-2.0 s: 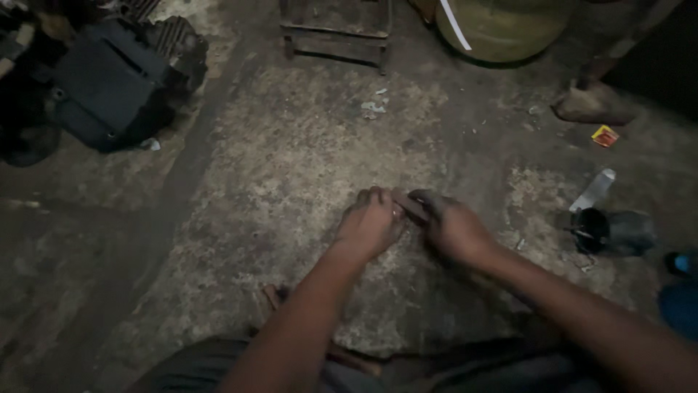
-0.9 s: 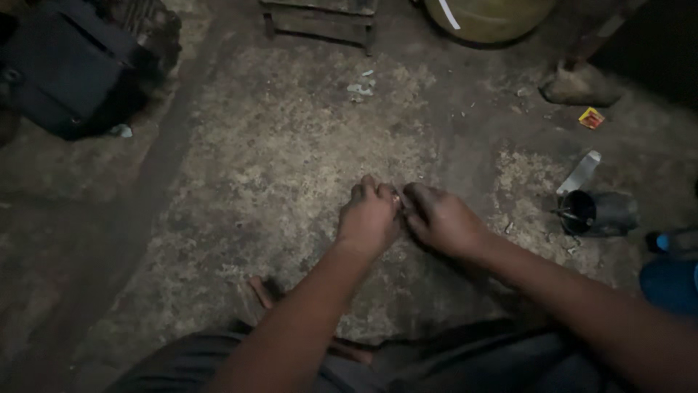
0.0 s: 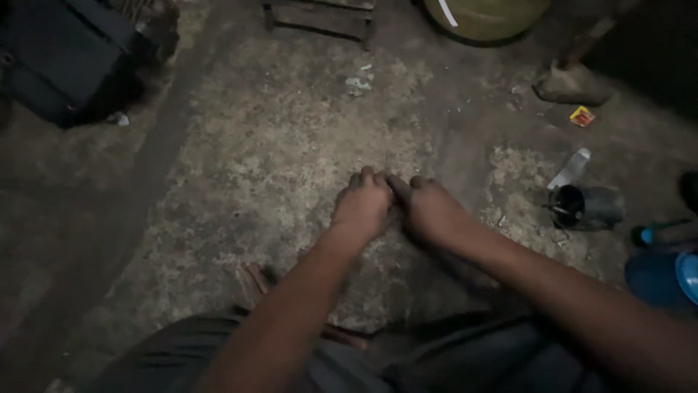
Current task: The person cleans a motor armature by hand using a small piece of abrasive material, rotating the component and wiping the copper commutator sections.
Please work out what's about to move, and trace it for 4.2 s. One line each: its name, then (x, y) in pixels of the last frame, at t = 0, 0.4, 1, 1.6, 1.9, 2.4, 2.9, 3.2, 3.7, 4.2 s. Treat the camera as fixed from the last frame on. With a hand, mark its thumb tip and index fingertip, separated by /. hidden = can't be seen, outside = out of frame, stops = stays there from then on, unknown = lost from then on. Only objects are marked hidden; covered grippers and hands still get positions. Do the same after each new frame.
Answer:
motor armature with copper commutator: hidden hidden (396, 201) (385, 190) (382, 190) (381, 190) (399, 208) (399, 211) (404, 212) (398, 207)
dark strip of sandpaper: (397, 196) (398, 194) (413, 227) (399, 190) (400, 193) (395, 183) (412, 197) (412, 202) (425, 219) (421, 216)
left hand: (394, 213)/(379, 178) (396, 220)/(390, 198) (403, 214)/(385, 188) (397, 206)/(377, 179) (394, 205)/(379, 172) (378, 201)/(380, 167) (406, 234)/(395, 190) (408, 213)/(400, 196) (412, 230)/(406, 198) (407, 227)/(391, 182)
right hand: (407, 211)/(391, 177) (414, 213)/(389, 174) (429, 241)/(410, 217) (412, 211)/(397, 178) (414, 216)/(396, 174) (420, 226)/(393, 172) (437, 224)/(408, 175) (436, 236)/(416, 185) (442, 241)/(417, 197) (433, 244)/(425, 201)

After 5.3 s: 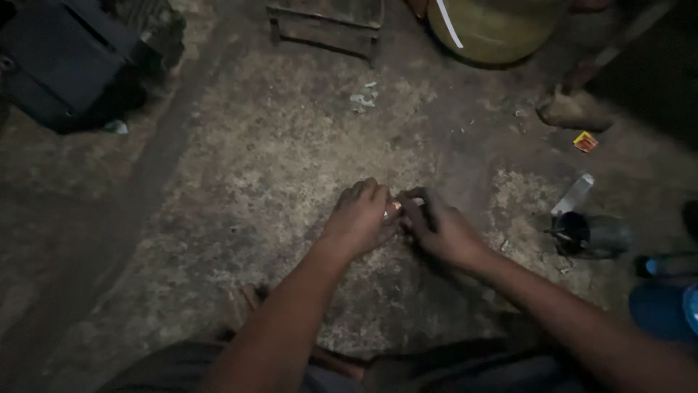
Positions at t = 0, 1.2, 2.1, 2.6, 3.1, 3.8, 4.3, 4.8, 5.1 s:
motor armature with copper commutator: (386, 212) (394, 208) (400, 230) stops
dark strip of sandpaper: (412, 210) (434, 298) stops
flat pale saw blade: (573, 195) hidden (437, 209) (410, 221) (411, 222) (412, 224) (412, 226) (410, 220) (408, 220)
left hand: (396, 228)/(386, 196) (400, 221)/(399, 203) (401, 250)/(399, 222) (410, 238)/(404, 216) (406, 238)/(404, 218) (404, 244)/(400, 221) (409, 242)/(407, 219) stops
right hand: (411, 210)/(413, 195) (576, 184)/(581, 166) (464, 216)/(456, 199) (449, 235)/(428, 219) (451, 229)/(428, 212) (445, 233)/(427, 212) (439, 236)/(428, 219) (439, 234)/(422, 215) (438, 233)/(419, 215)

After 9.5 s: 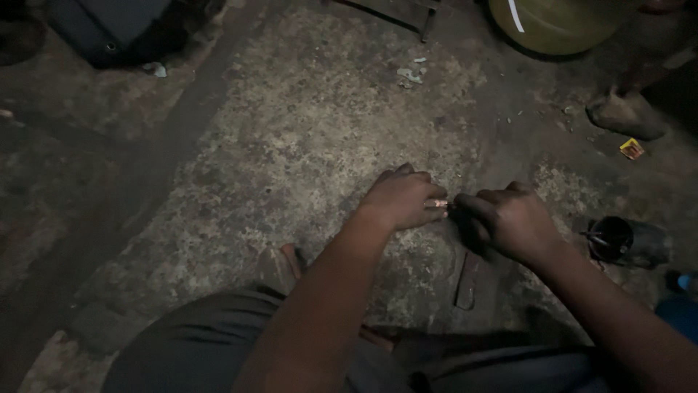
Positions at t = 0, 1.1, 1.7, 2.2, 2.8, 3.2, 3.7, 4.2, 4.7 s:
motor armature with copper commutator: (431, 204) (434, 199) (436, 193) (434, 195) (432, 193) (434, 188) (429, 192) (417, 187) (419, 191)
dark strip of sandpaper: (467, 281) (467, 281) (467, 281) (467, 281) (467, 281) (467, 281) (467, 281) (467, 281) (456, 234)
flat pale saw blade: (453, 204) (451, 198) (464, 190) (459, 189) (479, 195) (456, 180) (449, 187) (534, 199) (534, 199)
left hand: (441, 219)/(439, 199) (438, 225)/(439, 196) (446, 199)/(436, 182) (430, 212)/(434, 187) (433, 210)/(432, 188) (428, 213)/(425, 185) (424, 208)/(422, 172) (413, 216)/(412, 171) (414, 215)/(414, 174)
right hand: (476, 224)/(461, 198) (464, 223)/(452, 197) (473, 205)/(457, 188) (471, 205)/(456, 185) (475, 212)/(462, 200) (466, 205)/(451, 182) (453, 202)/(454, 185) (488, 253)/(483, 224) (460, 218)/(475, 206)

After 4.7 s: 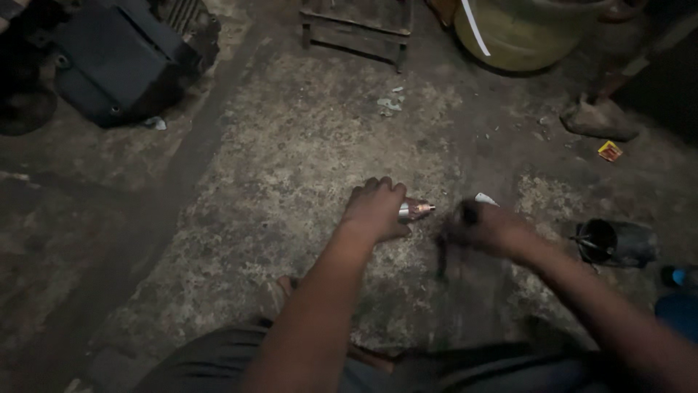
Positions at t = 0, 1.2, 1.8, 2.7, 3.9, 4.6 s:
motor armature with copper commutator: (405, 211) hidden (414, 227) hidden (417, 211) (398, 222)
dark strip of sandpaper: (444, 249) (425, 221) (425, 235) (429, 243) (442, 210) (426, 234)
left hand: (402, 234)/(398, 196) (413, 234)/(404, 201) (413, 235)/(409, 207) (415, 244)/(415, 211) (414, 238)/(406, 198) (406, 224)/(410, 200)
right hand: (446, 233)/(461, 220) (422, 262)/(425, 193) (440, 256)/(424, 210) (422, 284)/(421, 232) (441, 200)/(437, 199) (434, 255)/(431, 201)

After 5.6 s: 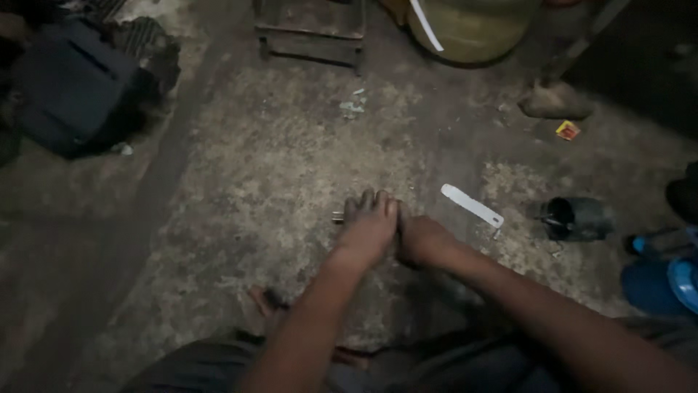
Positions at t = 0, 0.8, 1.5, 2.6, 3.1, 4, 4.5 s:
motor armature with copper commutator: (369, 218) (424, 176) (412, 192) (407, 192) (397, 185) (400, 216) (404, 207)
dark strip of sandpaper: (400, 227) (446, 162) (428, 188) (421, 191) (418, 184) (422, 199) (428, 187)
left hand: (385, 229)/(391, 200) (415, 202)/(413, 170) (412, 218)/(409, 173) (415, 209)/(401, 175) (370, 206)/(372, 188) (405, 248)/(383, 236) (395, 240)/(385, 221)
right hand: (406, 252)/(405, 229) (457, 136)/(426, 165) (428, 219)/(419, 190) (409, 210)/(420, 189) (411, 203)/(417, 186) (422, 222)/(426, 199) (428, 210)/(426, 197)

